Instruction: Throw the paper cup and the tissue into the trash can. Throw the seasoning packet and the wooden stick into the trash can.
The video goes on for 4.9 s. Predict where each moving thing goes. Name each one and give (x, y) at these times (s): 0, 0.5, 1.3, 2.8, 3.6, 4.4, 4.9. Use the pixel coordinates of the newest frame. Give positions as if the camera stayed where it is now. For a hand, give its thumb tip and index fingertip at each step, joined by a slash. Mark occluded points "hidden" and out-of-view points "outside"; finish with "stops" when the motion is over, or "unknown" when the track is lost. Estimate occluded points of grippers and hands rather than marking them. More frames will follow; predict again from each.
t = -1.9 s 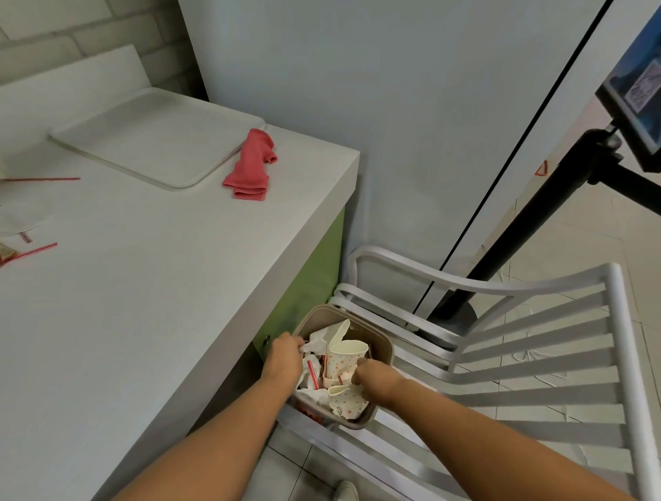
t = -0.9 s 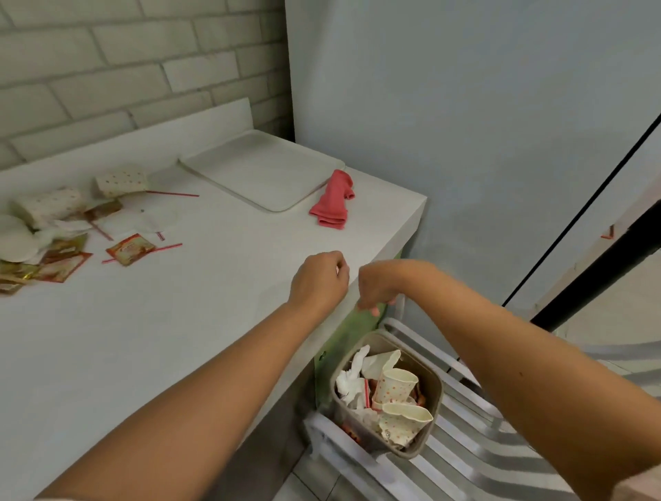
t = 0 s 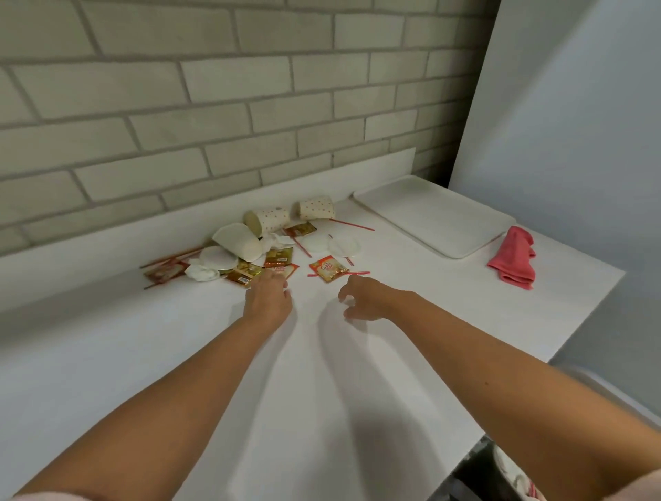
orange seasoning packet: (328, 269) (328, 267) (324, 277) (292, 306) (357, 286) (582, 363) (577, 465)
orange seasoning packet: (285, 272) (289, 275) (271, 282) (247, 304) (316, 279) (582, 355) (583, 424)
gold seasoning packet: (279, 256) (279, 256) (279, 256) (288, 282) hidden hidden hidden
wooden stick: hidden hidden hidden hidden (313, 237) (585, 316) (595, 386)
left hand: (284, 286)/(283, 279) (288, 277)/(286, 276) (271, 278)/(262, 280) (248, 300)/(241, 303) (316, 268)/(312, 267) (583, 348)/(571, 348) (579, 416)/(573, 406)
right hand: (345, 311)/(339, 293) (329, 298)/(324, 264) (322, 282)/(326, 265) (285, 305)/(289, 280) (355, 280)/(348, 258) (591, 356)/(571, 332) (598, 466)/(572, 439)

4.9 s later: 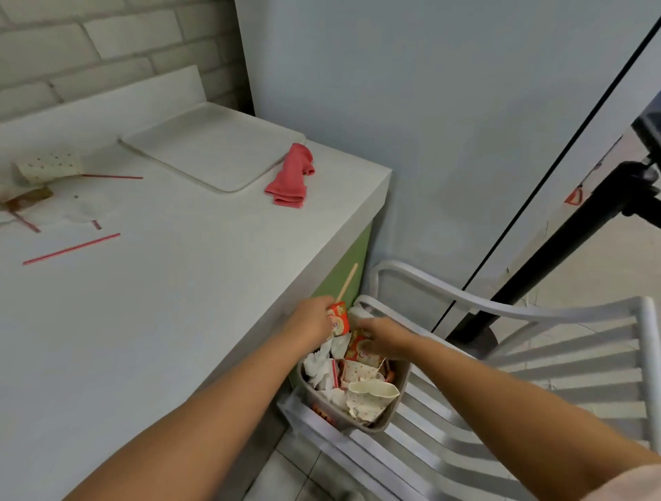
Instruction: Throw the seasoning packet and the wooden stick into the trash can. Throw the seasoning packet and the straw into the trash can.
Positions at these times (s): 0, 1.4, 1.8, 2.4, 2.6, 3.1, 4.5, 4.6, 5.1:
left hand: (332, 314)/(335, 306) (325, 314)/(326, 294) (298, 281)/(305, 270) (111, 271)/(118, 265) (19, 291)/(27, 283) outside outside outside outside
right hand: (362, 347)/(350, 331) (330, 384)/(329, 380) (326, 361)/(333, 355) (157, 283)/(168, 287) (83, 298)/(92, 285) (50, 271)/(38, 252) outside outside outside

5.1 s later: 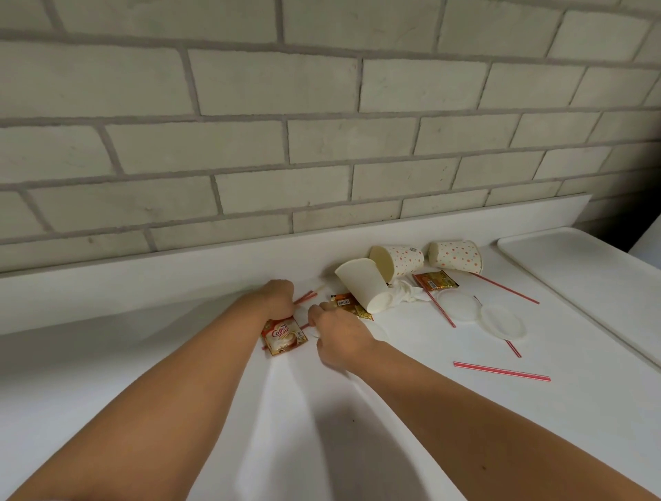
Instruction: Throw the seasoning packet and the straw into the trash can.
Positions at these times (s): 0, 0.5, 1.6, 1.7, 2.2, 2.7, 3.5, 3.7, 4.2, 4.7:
gold seasoning packet: (351, 306) (351, 306) (351, 306) (351, 306) (325, 324) (332, 381) outside outside outside outside
red creamer packet: (283, 336) (283, 336) (290, 354) (302, 337) (318, 348) (330, 360) outside outside outside outside
bunch of red straws and wooden stick: (301, 300) (304, 297) (268, 282) (265, 281) (279, 284) (288, 272) outside outside outside outside
left hand: (288, 303)/(285, 309) (293, 315)/(289, 315) (273, 265)/(279, 285) (271, 264)/(278, 286) (285, 267)/(289, 287) (299, 258)/(301, 279) outside outside outside outside
right hand: (324, 335)/(310, 314) (329, 332)/(319, 319) (281, 354)/(302, 331) (301, 330)/(312, 313) (314, 343)/(334, 316) (327, 344)/(331, 322) outside outside outside outside

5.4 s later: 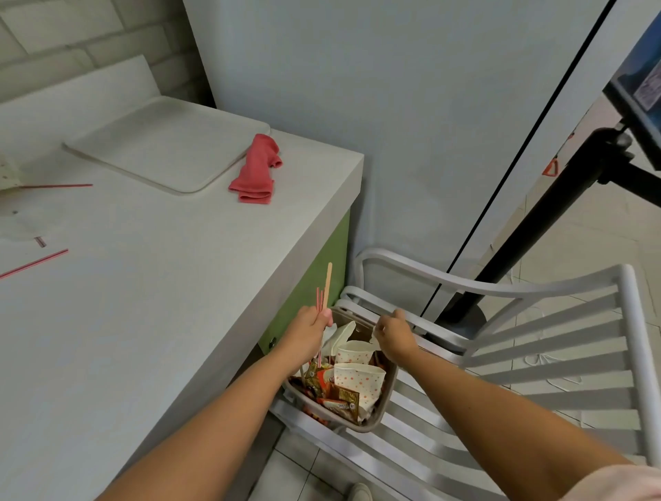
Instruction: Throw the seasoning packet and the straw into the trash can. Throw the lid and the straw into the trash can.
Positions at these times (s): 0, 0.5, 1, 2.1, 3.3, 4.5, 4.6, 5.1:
bunch of red straws and wooden stick: (323, 310) (325, 313) (364, 304) hidden hidden hidden hidden hidden
translucent plastic lid: (28, 223) (28, 223) (28, 223) (28, 223) (28, 223) outside outside outside
left hand: (327, 306)/(333, 325) (331, 308)/(336, 321) (351, 309)/(354, 307) (324, 284)/(330, 277) outside outside outside outside
right hand: (377, 324)/(376, 327) (333, 304)/(327, 305) (356, 291)/(357, 293) (361, 323)/(354, 312) (46, 292)/(3, 250) outside outside outside

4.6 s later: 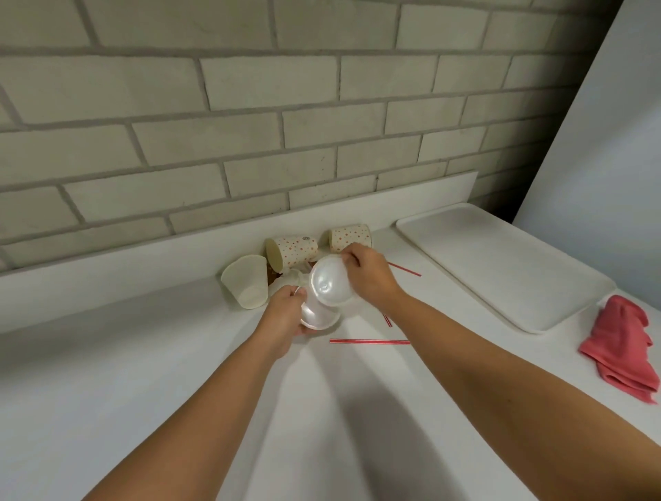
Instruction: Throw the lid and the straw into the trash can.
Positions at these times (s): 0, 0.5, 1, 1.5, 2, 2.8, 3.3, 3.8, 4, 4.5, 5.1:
translucent plastic lid: (318, 310) (294, 303) (289, 309) (313, 312) (294, 311) (289, 304) (282, 306) (286, 309) (277, 314) (313, 331) (421, 381)
translucent plastic lid: (333, 280) (291, 300) (287, 307) (315, 310) (294, 309) (290, 303) (282, 304) (287, 308) (278, 312) (315, 327) (418, 371)
translucent plastic lid: (351, 294) (351, 294) (353, 292) (324, 307) (298, 310) (292, 302) (283, 304) (286, 307) (275, 313) (311, 339) (446, 416)
red straw: (371, 341) (371, 341) (371, 341) (371, 341) (381, 352) (375, 314) (355, 296) (328, 286) (324, 287) (405, 292) (506, 415)
red straw: (386, 318) (386, 318) (386, 318) (386, 318) (386, 318) (385, 325) hidden hidden hidden (407, 296) (518, 412)
red straw: (329, 291) (329, 291) (329, 291) (329, 291) (329, 291) (329, 291) (329, 291) (324, 281) (324, 282) (404, 272) (509, 386)
left hand: (303, 290)/(310, 291) (290, 291)/(284, 284) (286, 297)/(279, 290) (318, 297)/(307, 290) (292, 299)/(281, 290) (288, 292)/(276, 282) (280, 294)/(268, 284) (283, 297)/(273, 286) (275, 302)/(264, 290) (313, 318)/(299, 301) (423, 364)/(411, 345)
right hand: (349, 251)/(340, 253) (340, 275)/(346, 262) (334, 295)/(354, 273) (323, 281)/(325, 285) (360, 342)/(367, 346) (371, 308)/(369, 309) (373, 315)/(368, 296) (326, 289)/(334, 285) (337, 300)/(338, 293) (400, 297)/(386, 303) (491, 396)/(494, 411)

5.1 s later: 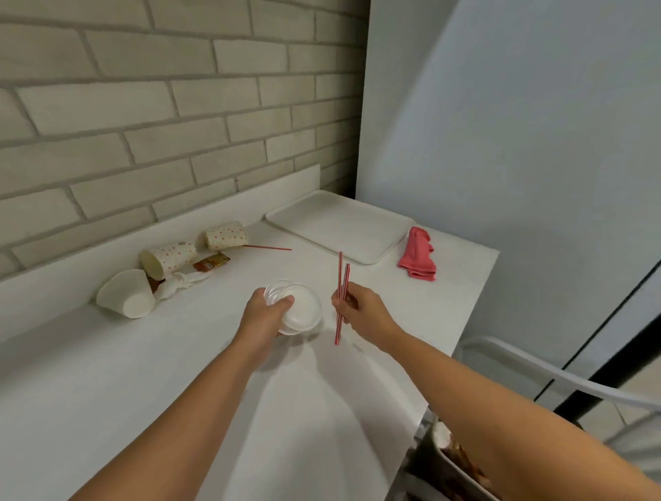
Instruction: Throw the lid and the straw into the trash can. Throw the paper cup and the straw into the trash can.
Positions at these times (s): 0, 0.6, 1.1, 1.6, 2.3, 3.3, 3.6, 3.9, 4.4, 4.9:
translucent plastic lid: (292, 310) (492, 342) (477, 396) hidden hidden hidden hidden hidden hidden hidden
translucent plastic lid: (292, 308) (492, 341) (477, 395) hidden hidden hidden hidden hidden hidden hidden
translucent plastic lid: (296, 309) (494, 342) (479, 395) hidden hidden hidden hidden hidden hidden hidden
red straw: (342, 304) (539, 307) (540, 382) (511, 400) (517, 421) (534, 415) hidden hidden hidden hidden
red straw: (345, 297) (550, 307) (548, 381) (518, 399) (521, 420) (536, 416) hidden hidden hidden hidden
red straw: (340, 286) (542, 298) (538, 378) (508, 400) (515, 421) (531, 415) hidden hidden hidden hidden
red straw: (268, 247) (268, 247) (268, 247) (268, 247) (268, 247) (268, 247) (268, 247) (268, 247) (263, 247) (259, 257)
twisted white tissue: (179, 283) (179, 283) (179, 283) (179, 283) (179, 283) (179, 283) (179, 283) (179, 283) (193, 277) (201, 277)
left hand: (288, 296)/(280, 289) (491, 330)/(477, 313) (472, 391)/(465, 385) (454, 418)/(452, 417) (462, 416)/(452, 391) (348, 308)/(339, 295) (237, 323)/(228, 308) (195, 314)/(187, 297) (184, 288)/(185, 269) (187, 287)/(183, 278)
right hand: (335, 300)/(337, 306) (520, 304)/(523, 298) (528, 375)/(530, 384) (505, 392)/(503, 396) (510, 404)/(495, 399) (383, 324)/(381, 317) (302, 336)/(289, 315) (264, 332)/(257, 315) (278, 262)/(275, 255) (279, 252)/(271, 252)

